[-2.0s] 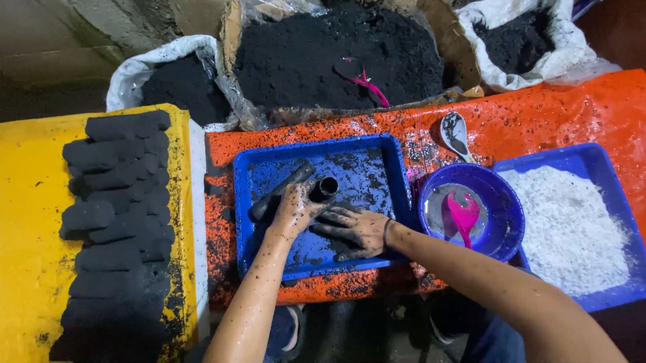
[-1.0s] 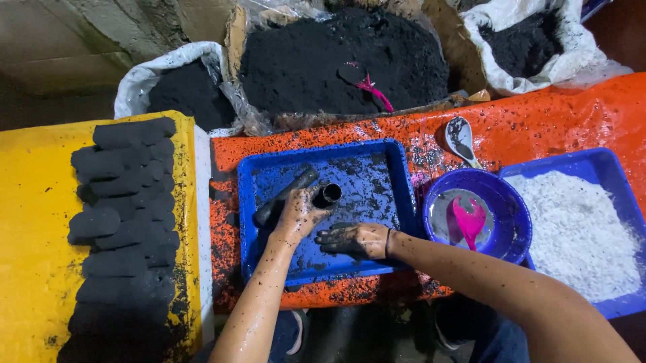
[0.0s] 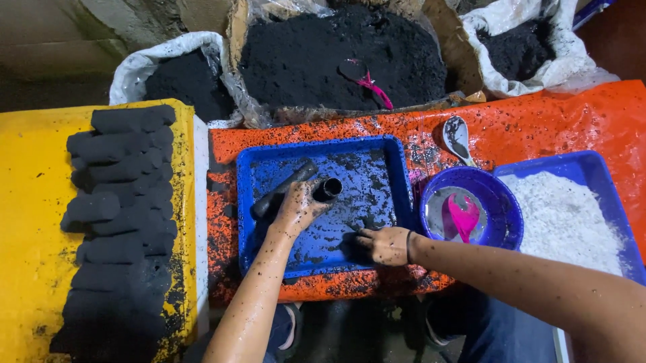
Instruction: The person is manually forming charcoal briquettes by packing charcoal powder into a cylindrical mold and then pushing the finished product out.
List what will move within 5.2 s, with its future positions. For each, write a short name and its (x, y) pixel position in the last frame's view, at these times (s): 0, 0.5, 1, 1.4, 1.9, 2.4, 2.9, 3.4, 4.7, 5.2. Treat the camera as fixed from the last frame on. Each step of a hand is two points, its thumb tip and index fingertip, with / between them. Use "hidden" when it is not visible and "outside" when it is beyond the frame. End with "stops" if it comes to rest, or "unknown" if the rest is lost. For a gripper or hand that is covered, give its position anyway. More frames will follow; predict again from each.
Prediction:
right hand: (375, 249)/(379, 250) (346, 187)/(344, 180) (345, 190)/(338, 170) (375, 244)/(368, 239) (345, 187)/(342, 180) (368, 223)/(367, 213) (368, 254)/(372, 246) (363, 212)/(355, 200) (357, 200)/(359, 197) (337, 183)/(338, 166)

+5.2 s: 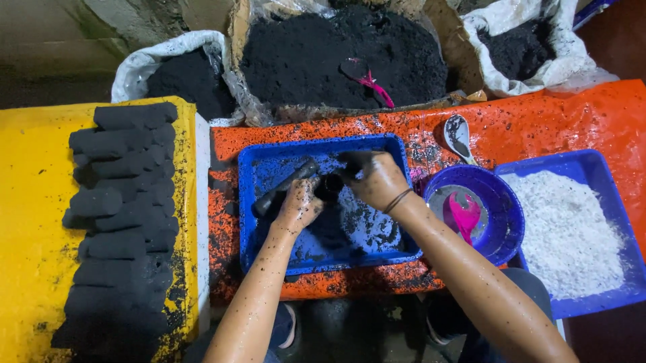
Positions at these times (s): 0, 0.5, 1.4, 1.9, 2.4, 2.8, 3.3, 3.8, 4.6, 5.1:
left hand: (331, 196)/(328, 188) (340, 195)/(331, 184) (339, 197)/(332, 186) (340, 188)/(334, 188) (340, 189)/(331, 188) (337, 191)/(331, 186) (338, 193)/(331, 189) (339, 194)/(334, 184) (344, 186)/(333, 183) (341, 197)/(335, 183)
right hand: (337, 181)/(338, 164) (360, 242)/(357, 230) (366, 231)/(367, 229) (369, 253)/(376, 233) (375, 239)/(368, 206) (340, 248)/(328, 233) (352, 252)/(356, 252) (353, 193)/(357, 187) (354, 227)/(348, 201) (356, 238)/(350, 211)

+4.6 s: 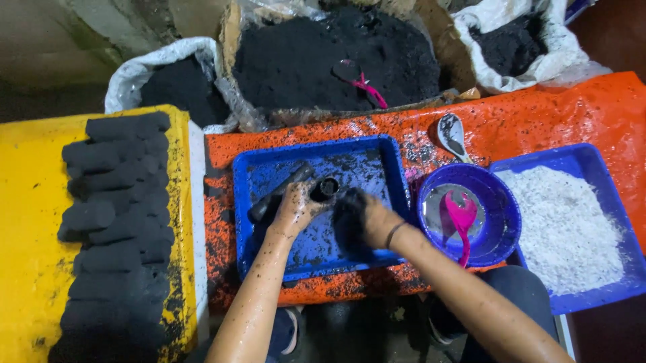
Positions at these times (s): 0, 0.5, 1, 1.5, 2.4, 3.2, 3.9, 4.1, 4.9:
dark plunger rod: (279, 193) (279, 193) (279, 193) (279, 193) (279, 193) (279, 193) (256, 198) (272, 135) (345, 171)
left hand: (338, 192)/(328, 189) (337, 203)/(330, 189) (335, 205)/(331, 183) (336, 202)/(334, 185) (339, 202)/(331, 191) (329, 206)/(328, 194) (332, 206)/(333, 197) (327, 207)/(331, 198) (330, 205)/(325, 204)
right hand: (351, 232)/(344, 206) (354, 243)/(347, 216) (344, 248)/(335, 213) (352, 243)/(361, 236) (341, 219)/(337, 206) (346, 171)/(342, 155) (261, 200)/(261, 197) (265, 159)/(271, 125) (347, 182)/(340, 146)

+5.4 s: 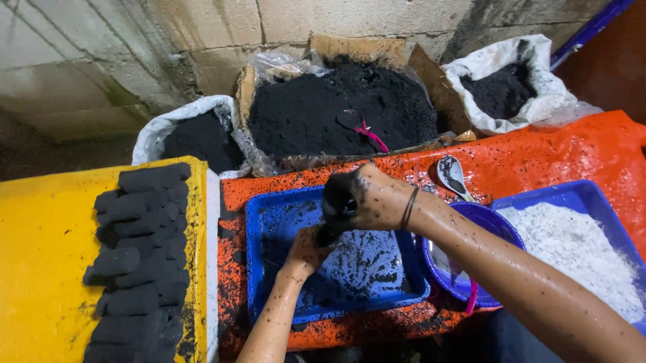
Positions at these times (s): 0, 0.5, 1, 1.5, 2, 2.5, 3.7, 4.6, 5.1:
black cylindrical tube mold: (327, 235) (328, 236) (344, 239) (347, 236) (347, 240) (355, 237) (348, 241) stops
dark plunger rod: (337, 203) (341, 220) (332, 212) (336, 214) (330, 213) (341, 219) (341, 219) (335, 220) (333, 218)
left hand: (336, 250)/(330, 246) (333, 243)/(323, 231) (359, 202)/(357, 207) (348, 192)/(352, 214) (352, 198)/(347, 217) (367, 220)/(363, 220) (364, 210)/(353, 229) (351, 208)/(352, 222) (350, 207)/(350, 209)
right hand: (336, 230)/(336, 213) (341, 247)/(337, 230) (330, 248)/(339, 220) (330, 242)/(333, 224) (337, 242)/(341, 227) (344, 243)/(349, 242) (340, 240)/(345, 243) (339, 236)/(339, 231) (339, 240)/(341, 242)

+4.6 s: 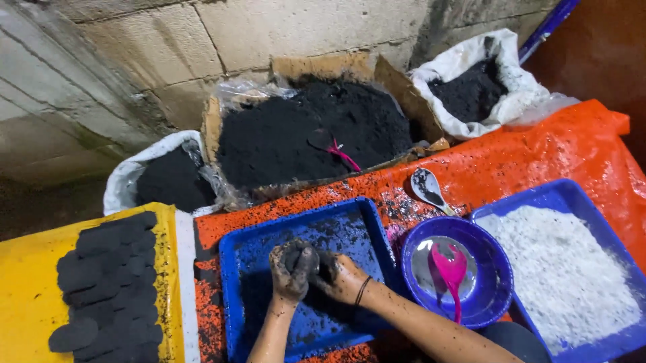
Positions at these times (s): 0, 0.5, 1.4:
dark plunger rod: (298, 260) (295, 258) (353, 288)
left hand: (309, 249)/(314, 262) (308, 248)/(311, 248) (284, 241)/(301, 245)
right hand: (311, 270)/(310, 264) (312, 272)/(314, 274) (313, 281)/(315, 250)

